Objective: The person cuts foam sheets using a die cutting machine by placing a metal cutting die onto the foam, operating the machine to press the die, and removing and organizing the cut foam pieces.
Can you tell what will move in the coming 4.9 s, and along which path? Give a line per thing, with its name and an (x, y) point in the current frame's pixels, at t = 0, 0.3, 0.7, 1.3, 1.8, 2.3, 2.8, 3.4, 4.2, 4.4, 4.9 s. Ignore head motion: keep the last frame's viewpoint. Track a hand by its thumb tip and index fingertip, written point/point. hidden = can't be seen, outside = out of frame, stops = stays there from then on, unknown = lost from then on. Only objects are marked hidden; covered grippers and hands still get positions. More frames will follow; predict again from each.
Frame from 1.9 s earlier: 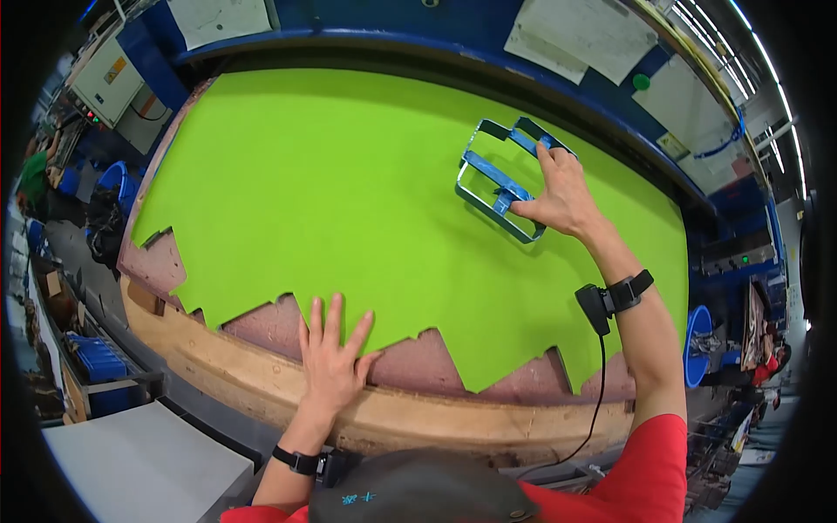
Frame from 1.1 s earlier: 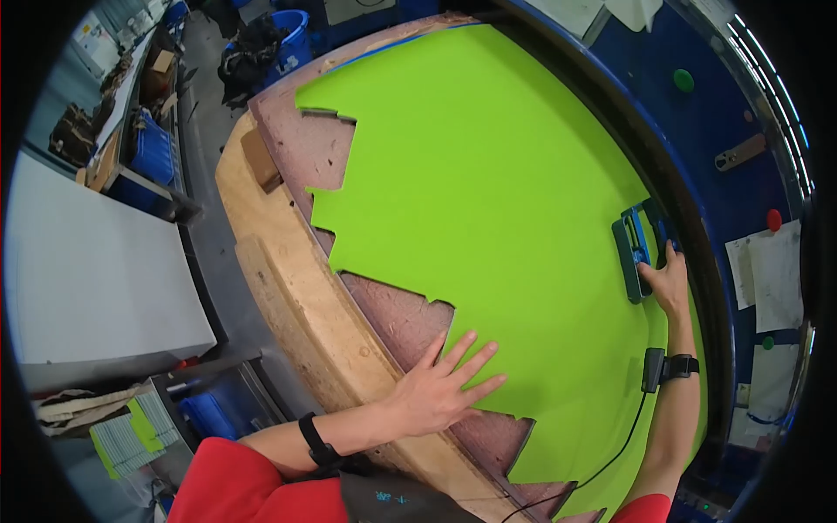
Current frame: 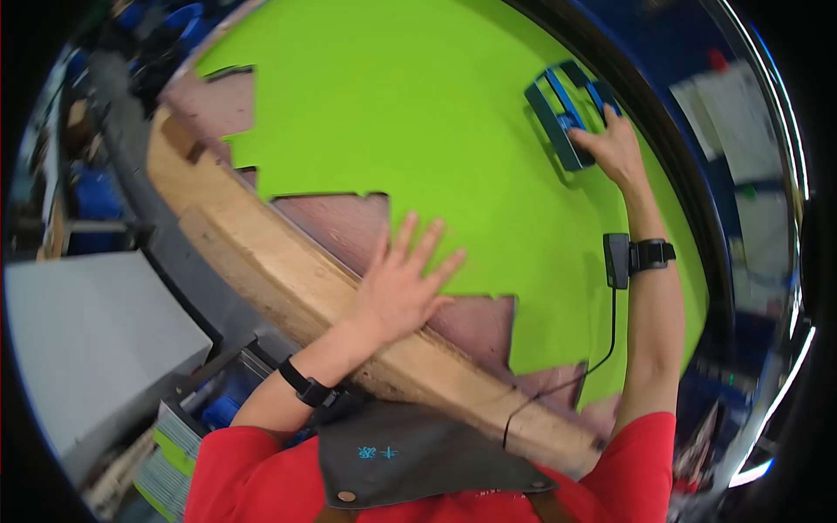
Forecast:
blue metal cutting die: (572, 114) (676, 282) (708, 442) (688, 351) (695, 343) (701, 336) (700, 324) (700, 300) (695, 276) (696, 274) (667, 256)
left hand: (449, 308)/(468, 259) (452, 286)/(471, 244) (458, 271)/(479, 235) (566, 336)/(590, 311) (576, 333)/(593, 307) (583, 335)/(600, 308) (582, 339)/(600, 311) unknown
right hand: (573, 133)/(603, 112) (666, 306)/(708, 274) (696, 452)/(721, 448) (676, 358)/(696, 345) (686, 348)/(703, 338) (694, 343)/(710, 334) (697, 328)/(706, 320) (693, 306)/(706, 298) (691, 281)/(704, 266) (690, 280)/(707, 267) (656, 263)/(681, 243)

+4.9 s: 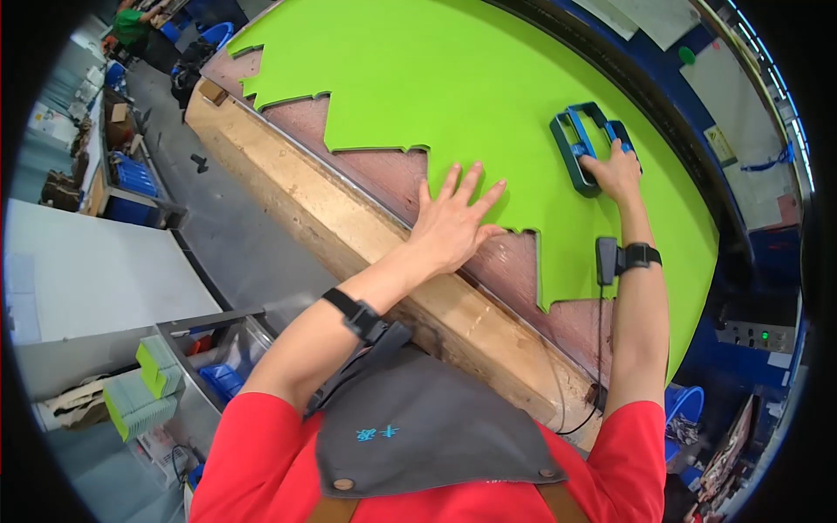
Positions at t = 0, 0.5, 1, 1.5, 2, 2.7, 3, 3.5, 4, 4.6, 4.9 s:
blue metal cutting die: (592, 148) (524, 111) (661, 294) (463, 86) (376, 60) (283, 58) (280, 58) (291, 65) stops
left hand: (493, 225)/(497, 180) (368, 151)/(375, 113) (371, 152)/(375, 114) (304, 114)/(304, 84) (267, 99)/(263, 74) (261, 105)/(249, 66) (253, 105)/(246, 74) (259, 105)/(256, 79) (261, 103)/(257, 81) (262, 105)/(247, 84) (261, 106)/(244, 81)
right hand: (585, 161)/(620, 145) (525, 136)/(573, 113) (656, 326)/(693, 301) (461, 111)/(520, 96) (375, 81)/(429, 62) (281, 79)/(326, 49) (326, 40)/(361, 27) (341, 73)/(346, 52) (333, 70)/(338, 49) (337, 73)/(342, 53) (340, 74)/(346, 55)

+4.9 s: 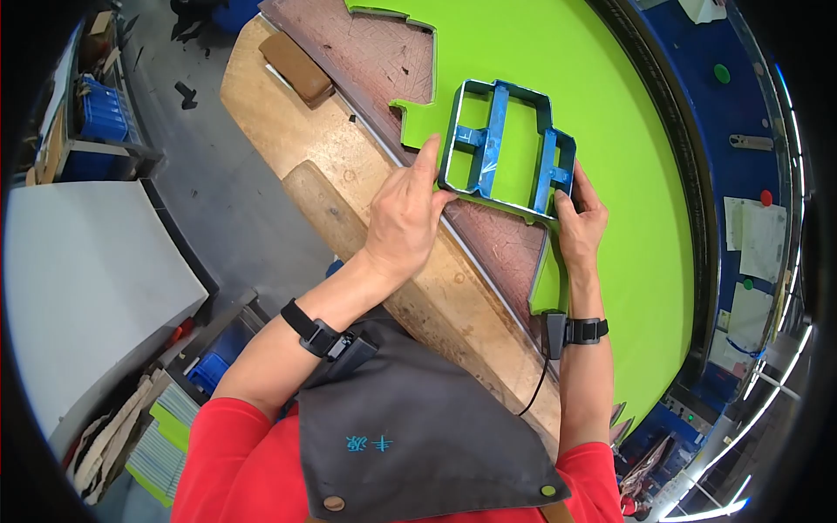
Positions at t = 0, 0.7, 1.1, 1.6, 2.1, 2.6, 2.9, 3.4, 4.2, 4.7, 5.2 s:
blue metal cutting die: (507, 150) (522, 157) (524, 158) (526, 158) (516, 148) (522, 149) (522, 149) (538, 122) (548, 121) (521, 144) (522, 150)
left hand: (446, 194)/(435, 136) (450, 194)/(461, 151) (458, 199)/(466, 144) (461, 197)/(464, 134) (457, 198)/(461, 134) (456, 197)/(459, 135) (457, 199)/(459, 137) (459, 198)/(457, 165) (456, 198)/(455, 162) (454, 194)/(453, 136) (451, 193)/(460, 142)
right hand: (558, 193)/(569, 161) (564, 197)/(574, 161) (563, 198)/(575, 162) (554, 183)/(580, 149) (511, 216)/(546, 131) (503, 219)/(516, 195) (514, 213)/(521, 210) (522, 190)/(537, 185) (535, 178)/(550, 177) (515, 204)/(527, 204) (567, 173)/(582, 141)

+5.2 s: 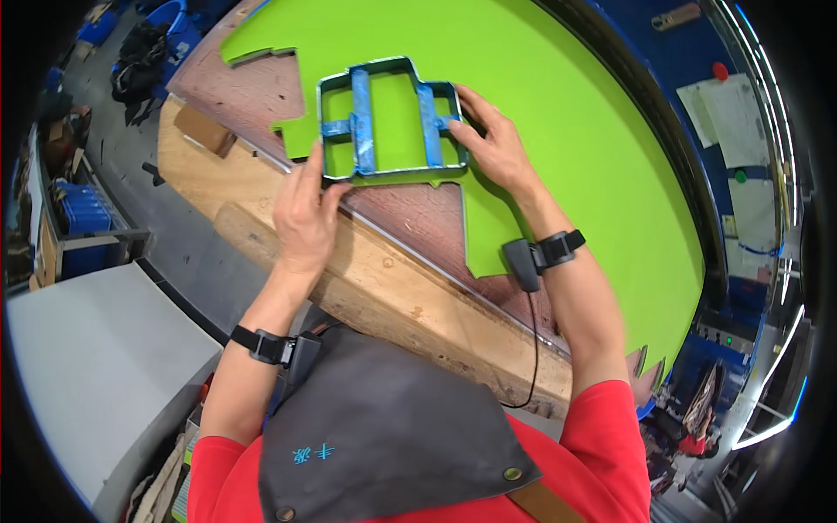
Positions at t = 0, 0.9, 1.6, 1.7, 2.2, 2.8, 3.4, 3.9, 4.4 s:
left hand: (341, 187)/(321, 139) (333, 190)/(319, 143) (338, 187)/(320, 144) (337, 185)/(326, 142) (334, 183)/(326, 140) (325, 196)/(295, 155) (335, 188)/(306, 146) (340, 185)/(317, 129) (339, 188)/(322, 133)

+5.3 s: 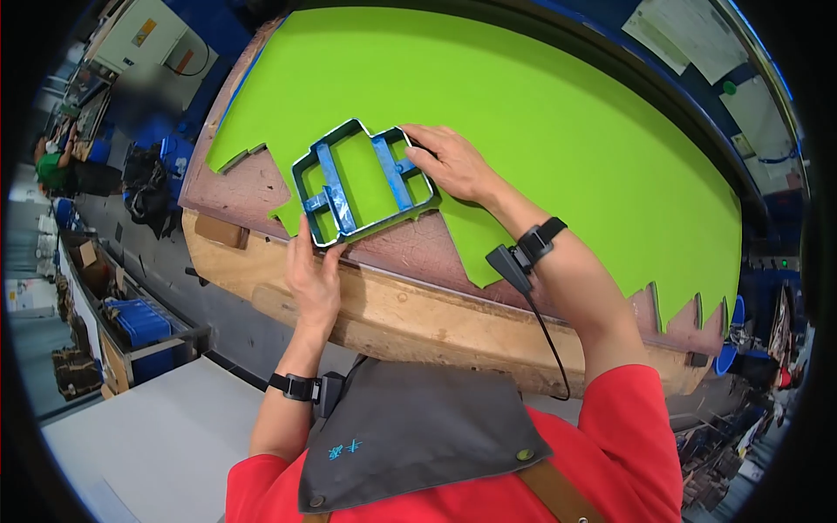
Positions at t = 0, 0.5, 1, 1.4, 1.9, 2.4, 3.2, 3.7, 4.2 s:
blue metal cutting die: (364, 183) (363, 183) (356, 189) (357, 196) (358, 205) (348, 209) (339, 208) stops
sliding cutting table with wooden front edge: (425, 303) (425, 303) (425, 303) (441, 311) (436, 312) (421, 302) (417, 293) (440, 280) (440, 280)
green foam sheet: (504, 150) (504, 150) (504, 150) (514, 173) (499, 179) (510, 204) (489, 224) (478, 235) (478, 235)
left hand: (338, 246)/(308, 214) (333, 247)/(304, 212) (300, 274)/(289, 257) (295, 272)/(293, 265) (298, 266)/(296, 262) (301, 269)/(302, 264) (294, 254)/(295, 256) (296, 235)/(295, 234) (289, 227)/(290, 227)
right hand: (411, 153)/(402, 123) (413, 159)/(402, 124) (534, 214)/(536, 192) (572, 357)/(575, 356) (566, 358)/(567, 359) (562, 352)/(563, 354) (562, 342)/(562, 345) (722, 351)/(708, 348) (739, 336)/(720, 335)

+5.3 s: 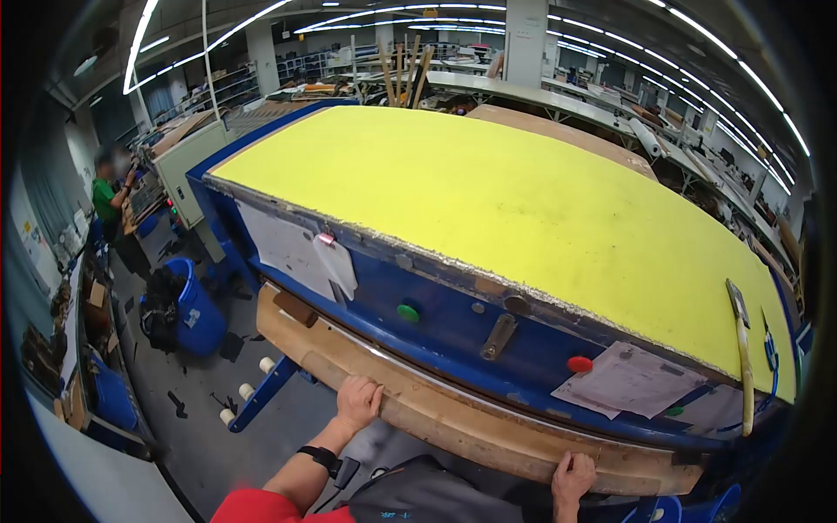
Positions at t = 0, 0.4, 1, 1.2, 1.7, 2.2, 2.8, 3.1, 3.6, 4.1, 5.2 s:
blue metal cutting die: hidden hidden hidden (367, 354) (340, 384) (323, 414) (311, 458) (316, 462) (314, 461) (314, 459) (314, 450)
sliding cutting table with wooden front edge: (451, 412) (451, 412) (423, 421) (393, 421) (355, 474) (240, 466) stops
green foam sheet: hidden hidden (341, 348) (411, 410) (361, 452) (249, 409) stops
left hand: (382, 388)/(378, 391) (382, 388)/(375, 391) (379, 395)/(373, 395) (373, 410)/(369, 410) (343, 452)/(338, 449) unknown
right hand: (570, 455)/(572, 464) (575, 453)/(577, 464) (560, 456)/(564, 464) (553, 468)/(557, 474) (520, 519)/(530, 521) unknown

